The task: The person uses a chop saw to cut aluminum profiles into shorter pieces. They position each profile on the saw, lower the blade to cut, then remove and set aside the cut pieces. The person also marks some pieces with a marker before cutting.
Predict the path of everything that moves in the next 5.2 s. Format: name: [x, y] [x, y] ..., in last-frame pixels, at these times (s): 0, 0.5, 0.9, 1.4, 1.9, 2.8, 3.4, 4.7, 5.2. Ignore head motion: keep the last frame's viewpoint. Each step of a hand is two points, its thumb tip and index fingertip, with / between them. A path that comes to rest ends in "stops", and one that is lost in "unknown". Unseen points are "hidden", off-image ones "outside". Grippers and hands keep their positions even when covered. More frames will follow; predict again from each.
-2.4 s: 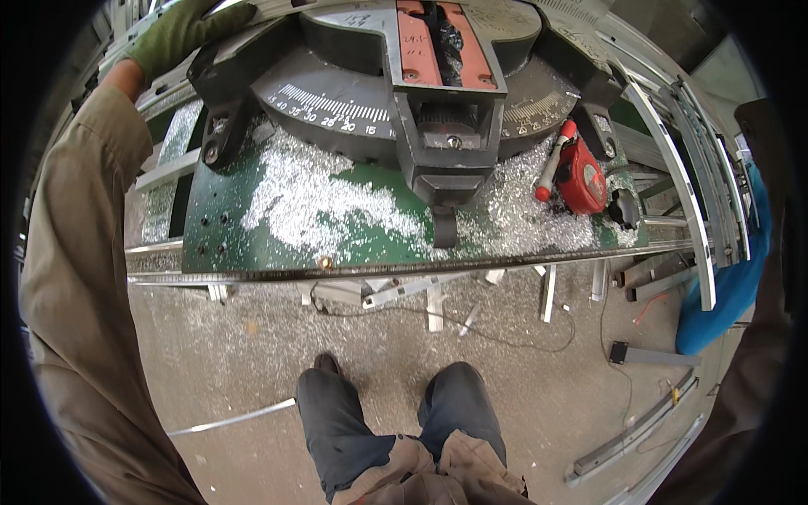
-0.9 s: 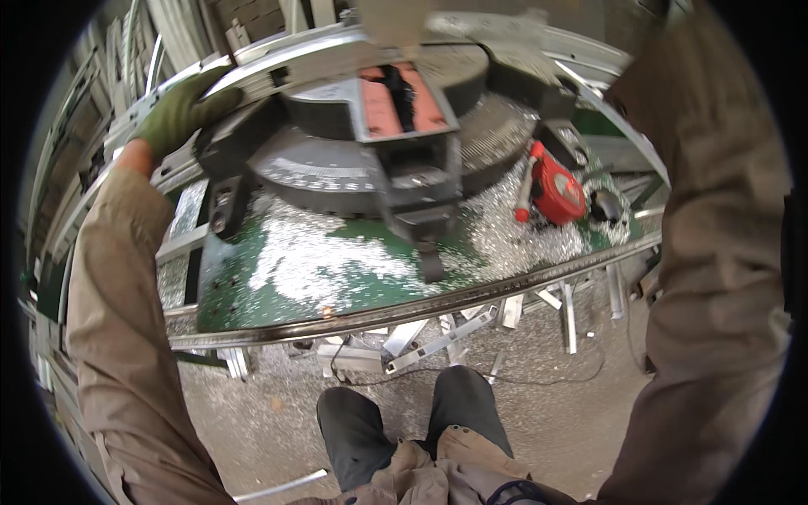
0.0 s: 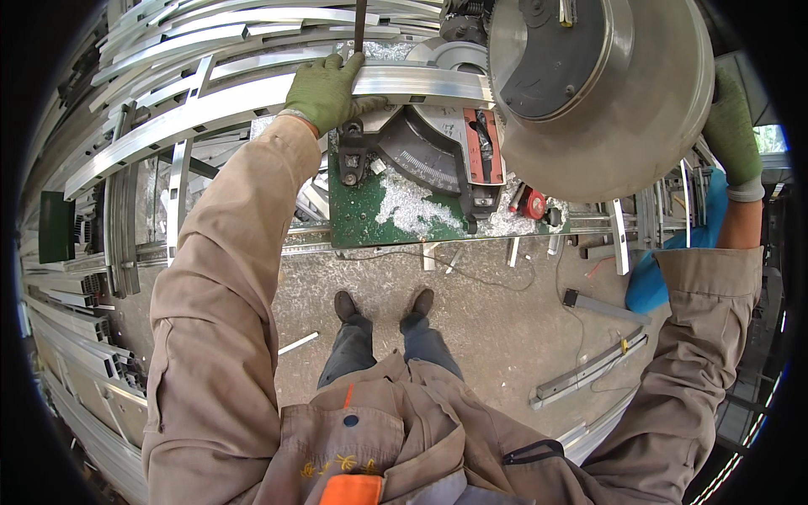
chop saw head with round blade guard: [596, 82] [597, 65] [598, 76] [592, 74] [588, 72] [590, 67] [581, 83] [562, 113] [606, 36]
right hand: [678, 85]/[682, 48] [687, 66]/[688, 33] [673, 82]/[678, 45] [675, 96]/[676, 62] [669, 105]/[673, 71] [661, 112]/[665, 73] [642, 139]/[653, 111] [605, 178]/[620, 163] outside

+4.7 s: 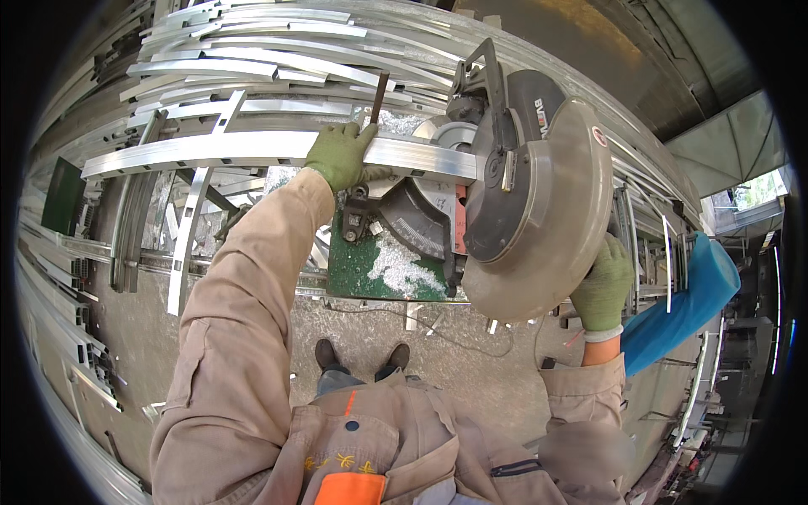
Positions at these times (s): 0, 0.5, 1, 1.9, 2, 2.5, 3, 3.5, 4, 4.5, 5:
chop saw head with round blade guard: [537, 196] [573, 130] [556, 107] stops
long aluminum profile: [293, 148] [287, 146] [281, 146] [291, 132] [291, 131] [283, 129] [280, 147] [286, 173] [300, 184] [258, 180] [308, 192]
small aluminum offcut: hidden [495, 173] [495, 173] [500, 279] [468, 353] [485, 356] hidden hidden hidden hidden hidden
left hand: [385, 172]/[372, 124] [379, 172]/[367, 126] [367, 167]/[357, 123] [367, 165]/[359, 122] [366, 163]/[359, 113] [359, 159]/[355, 106] [370, 172]/[364, 109] [372, 211]/[364, 147] [323, 200]/[304, 177] [280, 221]/[275, 194] [262, 182]/[294, 176]
right hand: [570, 252]/[583, 239] [646, 78]/[650, 62] unknown

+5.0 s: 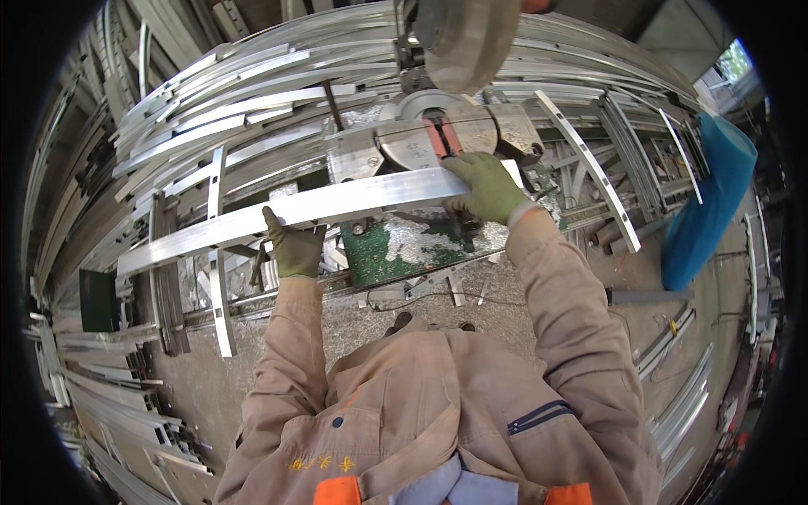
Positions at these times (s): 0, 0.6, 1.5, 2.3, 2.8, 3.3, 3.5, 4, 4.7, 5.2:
long aluminum profile: [309, 207] [307, 180] [312, 156] stops
shorter aluminum profile with square holes: [593, 167] [593, 167] [593, 167] [588, 169] [607, 192] [504, 256] [437, 224] [374, 171] [373, 162] [375, 135]
left hand: [263, 212]/[291, 197] [297, 206]/[288, 170] [296, 182]/[289, 143] [354, 263]/[330, 239] [497, 264]/[480, 241] [389, 240]/[401, 264] [296, 240]/[315, 236] [257, 202]/[267, 199] [253, 195]/[267, 197] [240, 192]/[261, 186]
right hand: [448, 205]/[445, 161] [441, 164]/[436, 129] [525, 230]/[528, 228] [603, 205]/[620, 200] [634, 265]/[646, 256] [590, 258]/[595, 242] [522, 223]/[533, 196] [454, 147]/[451, 161] [481, 143]/[477, 154] [507, 134]/[505, 131]

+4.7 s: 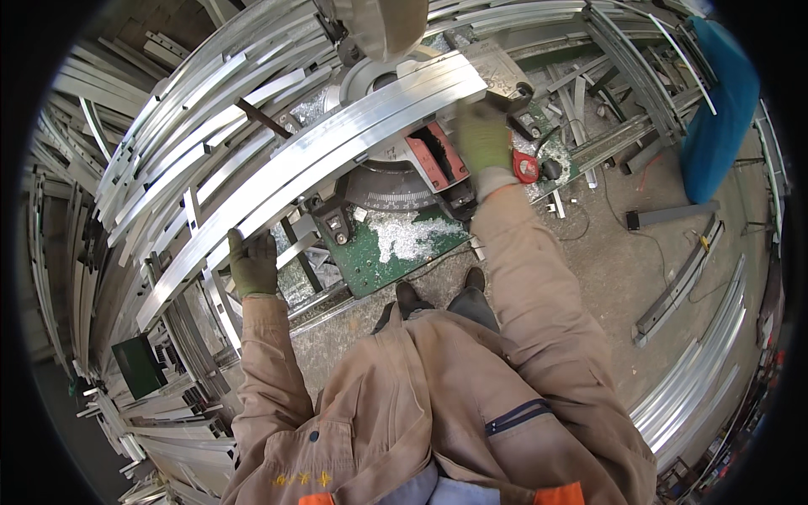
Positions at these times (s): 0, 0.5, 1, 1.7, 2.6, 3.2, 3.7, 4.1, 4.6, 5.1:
shorter aluminum profile with square holes: [338, 154] [340, 133] [319, 109] [314, 146] [344, 158] [342, 159] [329, 171] [322, 163] [335, 158] [335, 154]
left hand: [229, 233]/[244, 228] [212, 241]/[231, 225] [196, 246]/[190, 232] [232, 222]/[248, 211] [235, 218]/[262, 215] [239, 214]/[270, 213] [254, 213]/[279, 213] [240, 219]/[260, 214] [233, 221]/[251, 214] [226, 224]/[242, 215]
right hand: [452, 101]/[452, 113] [482, 80]/[479, 76] [477, 77]/[477, 80] [500, 70]/[499, 66] [535, 91]/[522, 69] [532, 73]/[526, 68] [522, 91]/[522, 82] [496, 84]/[505, 88] [479, 85]/[482, 82] [472, 87]/[476, 84]

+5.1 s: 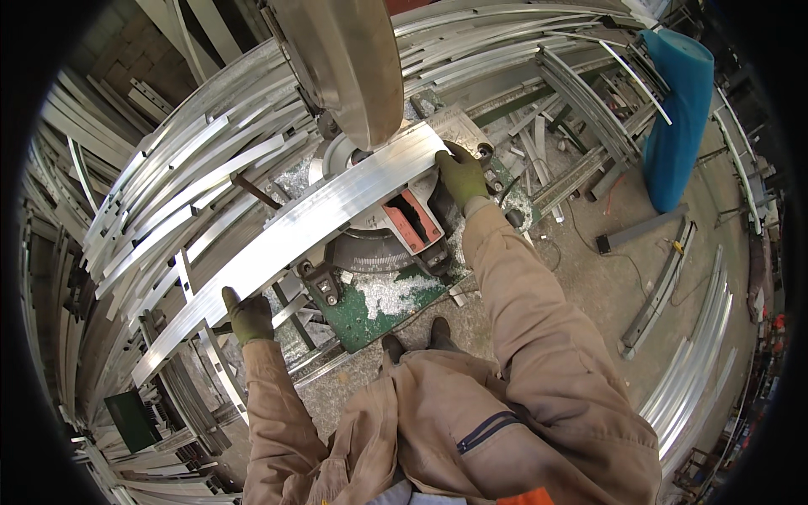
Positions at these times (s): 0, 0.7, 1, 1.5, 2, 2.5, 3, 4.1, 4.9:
shorter aluminum profile with square holes: [322, 223] [324, 217] [320, 215] [322, 218] [330, 194] [342, 195] [333, 219] [328, 221] [323, 217]
white marker with red end: hidden hidden hidden hidden hidden hidden hidden [478, 215] [506, 193]
red marker cap: hidden hidden hidden hidden hidden hidden hidden [474, 191] [529, 173]
left hand: [222, 287]/[235, 278] [223, 289]/[235, 278] [222, 287]/[236, 278] [235, 277]/[250, 270] [236, 271]/[260, 272] [237, 275]/[259, 269] [315, 255]/[280, 229] [309, 248]/[279, 215] [307, 250]/[268, 205]
right hand: [439, 152]/[442, 147] [439, 151]/[440, 147] [436, 152]/[437, 146] [455, 140]/[452, 139] [474, 122]/[469, 129] [483, 118]/[479, 124] [466, 142]/[462, 141] [474, 197]/[489, 196] [521, 176]/[507, 174]

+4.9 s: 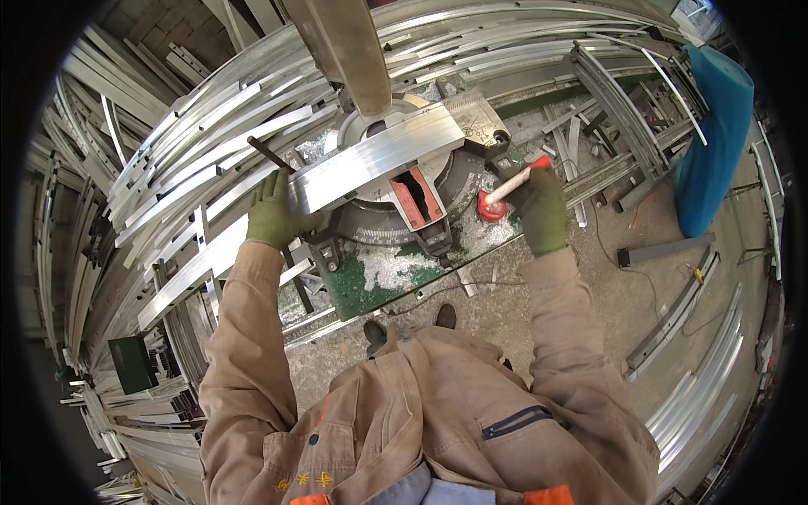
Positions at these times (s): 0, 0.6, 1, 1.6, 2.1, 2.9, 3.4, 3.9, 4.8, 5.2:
white marker with red end: [515, 182] [343, 275] [238, 237] [215, 238] [215, 240] [213, 241] [237, 243] [305, 271] [496, 277] [476, 232]
red marker cap: [540, 164] [318, 295] [249, 311] [256, 296] [260, 299] [262, 298] [251, 297] [288, 305] [471, 268] [480, 208]
left hand: [315, 215]/[283, 169] [326, 297]/[336, 300] [244, 306]/[263, 307] [255, 293]/[261, 289] [261, 296]/[264, 292] [261, 295]/[266, 291] [249, 298]/[262, 292] [294, 303]/[304, 304] [392, 317]/[383, 285] [375, 322]/[367, 303]
right hand: [532, 167]/[518, 163] [349, 286]/[335, 255] [228, 234]/[238, 235] [206, 234]/[214, 235] [207, 238]/[214, 237] [205, 240]/[212, 239] [227, 227]/[237, 230] [285, 278]/[294, 272] [498, 273]/[494, 269] [478, 245]/[476, 222]

